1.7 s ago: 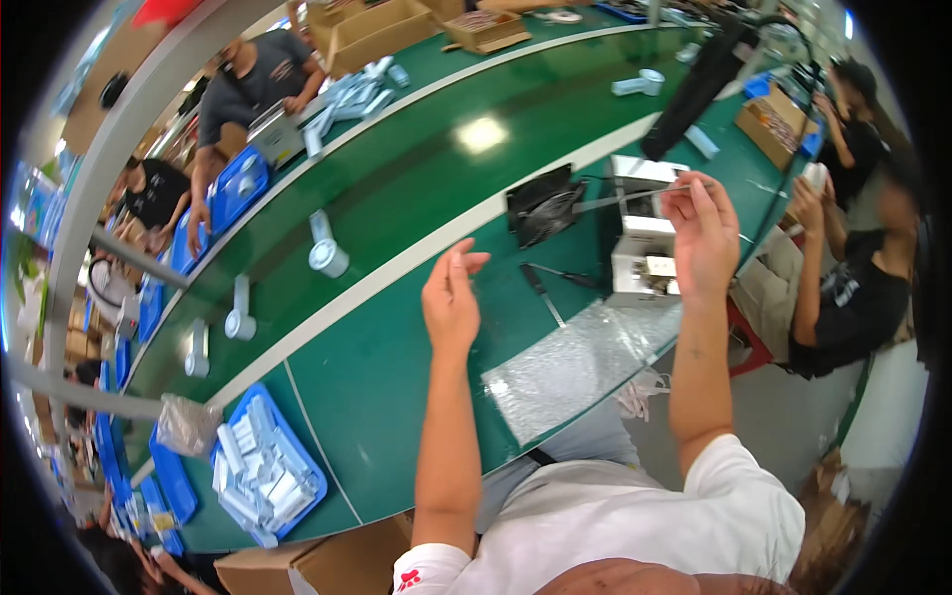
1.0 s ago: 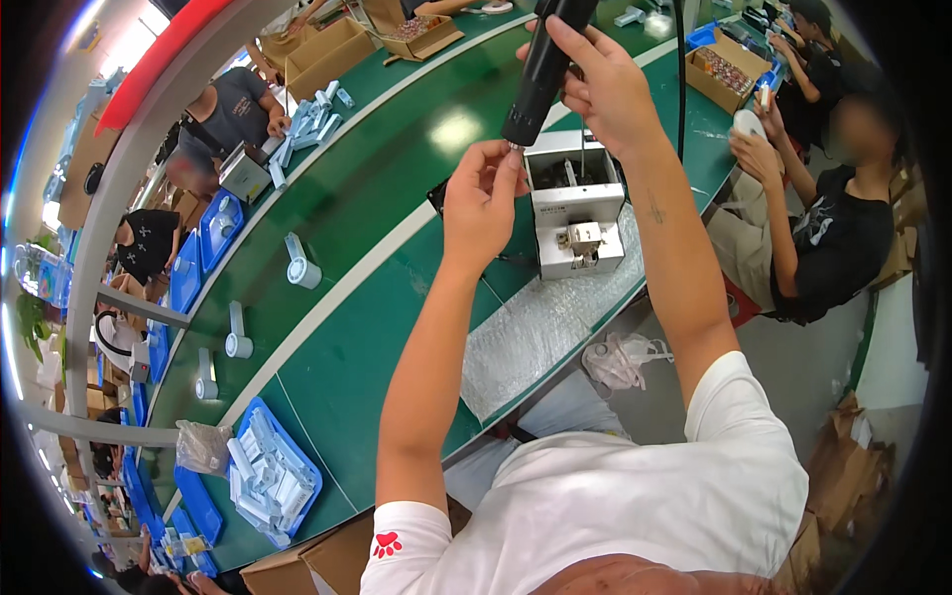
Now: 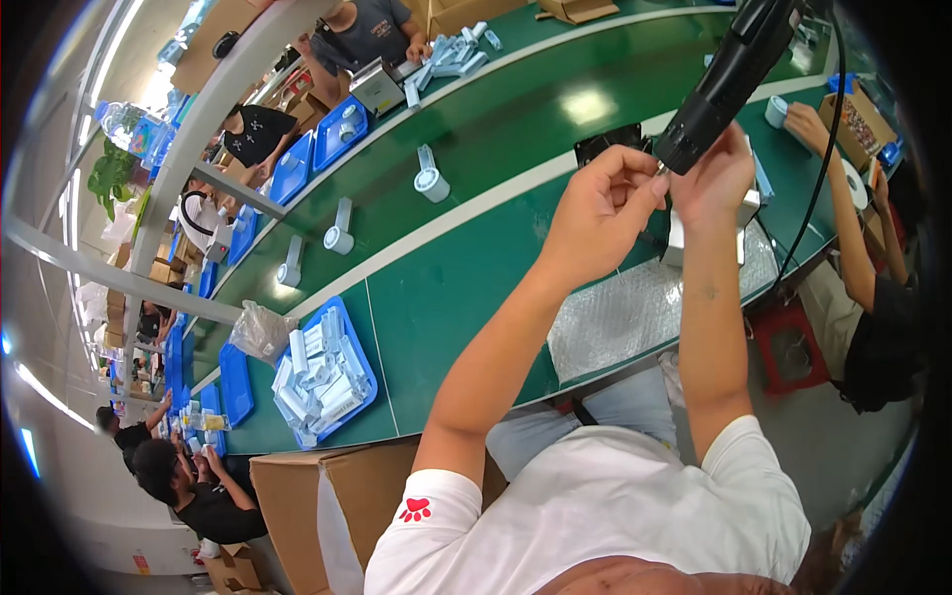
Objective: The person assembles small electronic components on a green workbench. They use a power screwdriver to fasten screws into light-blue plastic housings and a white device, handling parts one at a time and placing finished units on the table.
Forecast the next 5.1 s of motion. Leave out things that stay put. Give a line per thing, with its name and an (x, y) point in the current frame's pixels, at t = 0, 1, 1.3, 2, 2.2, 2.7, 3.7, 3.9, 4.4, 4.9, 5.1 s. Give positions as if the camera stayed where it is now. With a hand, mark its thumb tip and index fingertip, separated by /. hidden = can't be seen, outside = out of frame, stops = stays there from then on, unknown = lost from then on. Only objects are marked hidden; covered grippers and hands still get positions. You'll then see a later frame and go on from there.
black electric screwdriver: (726, 86) (734, 128) (765, 120) (775, 74) stops
light-blue handheld fan housing: (430, 178) (430, 178) (430, 178) (430, 178) (430, 178) (430, 178) (430, 178) (430, 178) (430, 178) (430, 178) (455, 154)
light-blue handheld fan housing: (339, 234) (339, 234) (339, 234) (339, 234) (339, 234) (339, 234) (339, 234) (339, 234) (339, 234) (339, 234) (356, 211)
left hand: (661, 184)/(660, 177) (654, 235)/(647, 202) (618, 273)/(593, 223) (572, 197)/(564, 147) (575, 183)/(554, 128) (497, 189)/(428, 140) (466, 296)/(438, 276) (478, 304)/(447, 280) (476, 324)/(448, 303) (402, 227)/(360, 225) (388, 213)/(338, 216)
right hand: (739, 115)/(710, 91) (777, 87)/(718, 51) (798, 85)/(753, 51) (662, 165)/(698, 122) (591, 175)/(595, 143) (476, 141)/(476, 126) (255, 23)/(257, 19) (267, 8)/(269, 6) (247, 13)/(221, 24) (470, 187)/(484, 133) (469, 176)/(485, 133)

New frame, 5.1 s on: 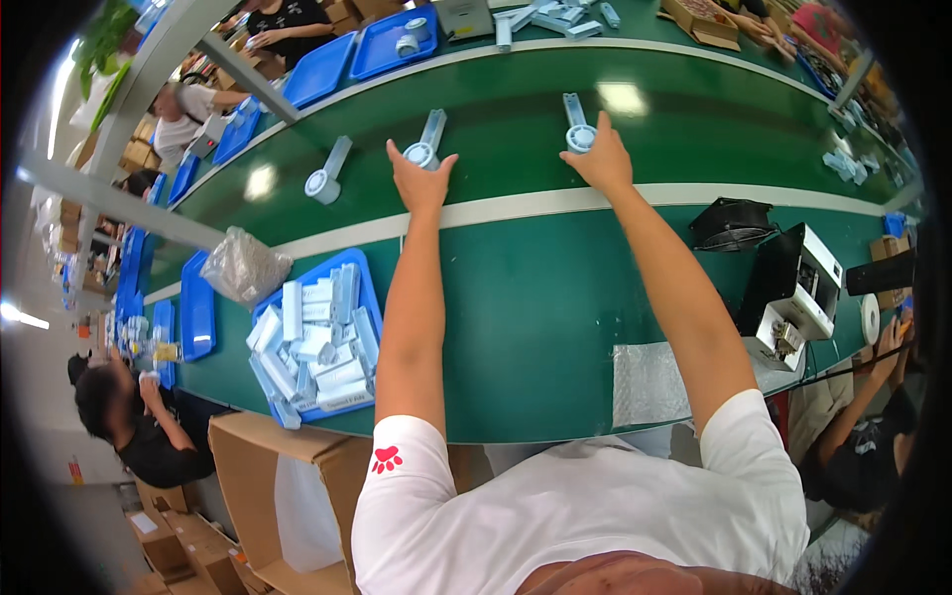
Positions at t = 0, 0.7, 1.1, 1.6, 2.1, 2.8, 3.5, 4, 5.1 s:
black electric screwdriver: (884, 274) (884, 274) (884, 274) (876, 275) (886, 284) (894, 295) (895, 317) (896, 333) (859, 326)
long metal screwdriver bit: hidden hidden hidden (760, 318) (781, 336) (815, 368) (801, 398) (778, 429) (791, 405)
light-blue handheld fan housing: (579, 131) (584, 294) (612, 335) stops
light-blue handheld fan housing: (424, 149) (456, 253) stops
left hand: (450, 158)/(385, 142) (474, 259)/(410, 235) (721, 350)/(725, 322) (773, 332)/(779, 296) (794, 352)/(798, 309) (792, 381)/(802, 361) (806, 398)/(816, 387) (809, 406)/(821, 401) (791, 420)/(821, 345)
right hand: (564, 154)/(599, 115) (560, 325)/(589, 270) (775, 329)/(778, 303) unknown

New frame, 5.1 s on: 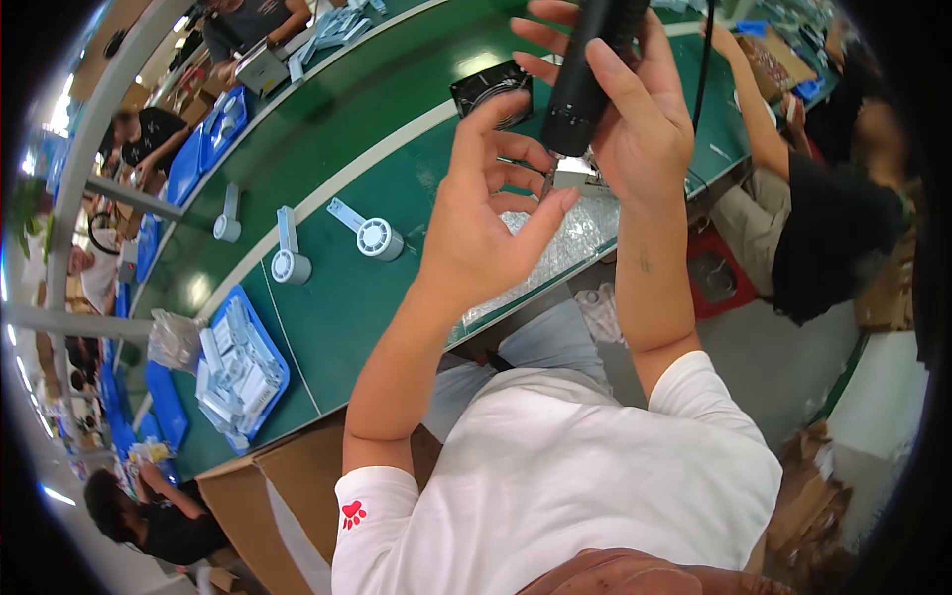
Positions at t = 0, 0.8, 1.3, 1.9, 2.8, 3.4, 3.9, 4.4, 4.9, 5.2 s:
black electric screwdriver: (595, 62) (679, 102) (702, 116) (731, 136) (772, 129) (746, 106) (746, 101) (752, 103) (740, 92) (752, 109)
long metal screwdriver bit: (546, 184) (650, 204) (704, 200) (693, 235) (685, 250) (662, 240) (685, 242) (687, 232) (690, 212) (710, 224)
left hand: (569, 201)/(523, 105) (702, 160)/(674, 103) (778, 182)/(789, 90) (727, 172)/(778, 112) (728, 217)/(769, 121) (719, 188)/(744, 87) (716, 184)/(748, 77) (726, 185)/(751, 81) (710, 177)/(737, 83) (732, 194)/(750, 79)
right hand: (599, 41)/outside (650, 227)/(625, 217) (699, 227)/(678, 217) (690, 260)/(680, 250) (685, 282)/(676, 266) (659, 275)/(662, 257) (681, 271)/(682, 260) (681, 261)/(684, 245) (689, 231)/(684, 223) (715, 242)/(696, 252)

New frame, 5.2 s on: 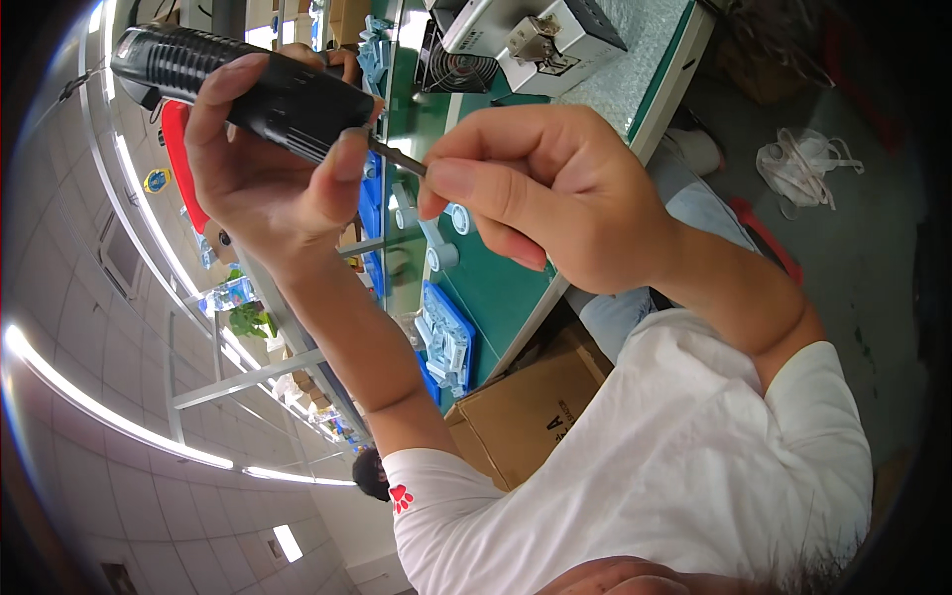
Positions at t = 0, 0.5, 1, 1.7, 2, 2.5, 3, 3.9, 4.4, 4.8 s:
black electric screwdriver: (250, 91) (226, 79) (222, 100) (216, 106) (225, 101) (216, 70) (216, 74) (223, 76) (229, 89) (225, 86)
long metal screwdriver bit: (416, 167) (419, 168) (444, 184) (438, 205) (440, 202) (443, 175) (438, 171) (432, 154) (423, 157) (400, 143)
left hand: (361, 137)/(237, 57) (352, 172)/(206, 28) (392, 168)/(327, 53) (395, 181)/(316, 78) (391, 180)/(321, 71) (348, 120)/(311, 36) (357, 127)/(313, 38) (413, 141)/(340, 40) (396, 151)/(327, 49) (366, 130)/(313, 37)
right hand: (440, 181)/(427, 216) (445, 192)/(440, 217) (472, 212)/(459, 230) (467, 234)/(465, 248) (473, 226)/(478, 229) (475, 209)/(468, 201) (473, 197)/(463, 201) (470, 177)/(459, 172) (461, 189)/(451, 188) (436, 177)/(427, 183)

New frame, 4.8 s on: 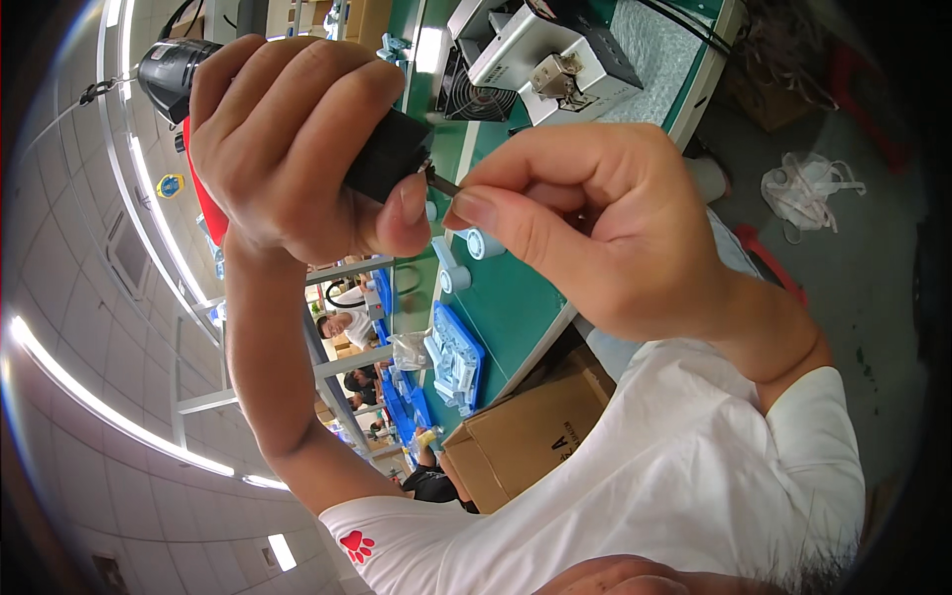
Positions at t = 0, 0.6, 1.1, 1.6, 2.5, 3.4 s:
black electric screwdriver: (286, 119) (319, 142) (381, 45) outside (350, 51) outside
long metal screwdriver bit: (451, 189) (485, 190) (529, 156) (488, 116) (439, 111) (535, 71)
left hand: (432, 182)/(368, 75) (437, 162)/(407, 96) (577, 242)/(551, 254) (561, 193)/(553, 183) (560, 93)/(547, 81) (578, 91)/(556, 81)
right hand: (484, 224)/(474, 227) (510, 219)/(505, 218) (259, 56)/outside outside (237, 50)/(300, 40) outside

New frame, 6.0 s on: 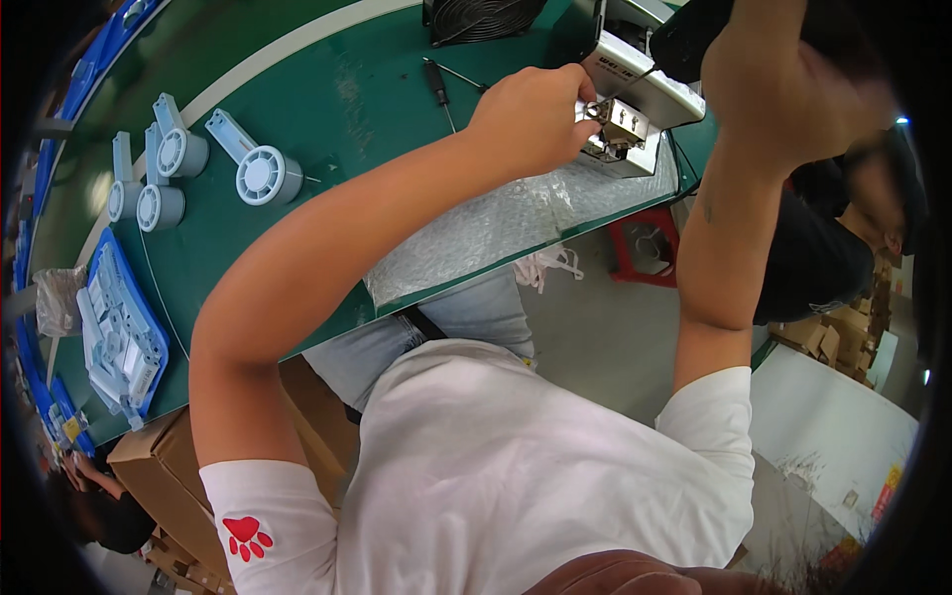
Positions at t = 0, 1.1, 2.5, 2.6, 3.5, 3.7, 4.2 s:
black electric screwdriver: hidden (810, 83) (765, 82) stops
long metal screwdriver bit: hidden (715, 107) (685, 104) stops
small black-handled screwdriver: hidden (531, 130) (581, 208) (581, 211) (569, 208) (575, 189) (547, 183)
left hand: (590, 127)/(581, 98) (546, 143)/(544, 110) (571, 142)/(582, 103) (571, 143)/(582, 105) (573, 127)/(575, 110) (571, 123)/(573, 107) (580, 124)/(571, 107)

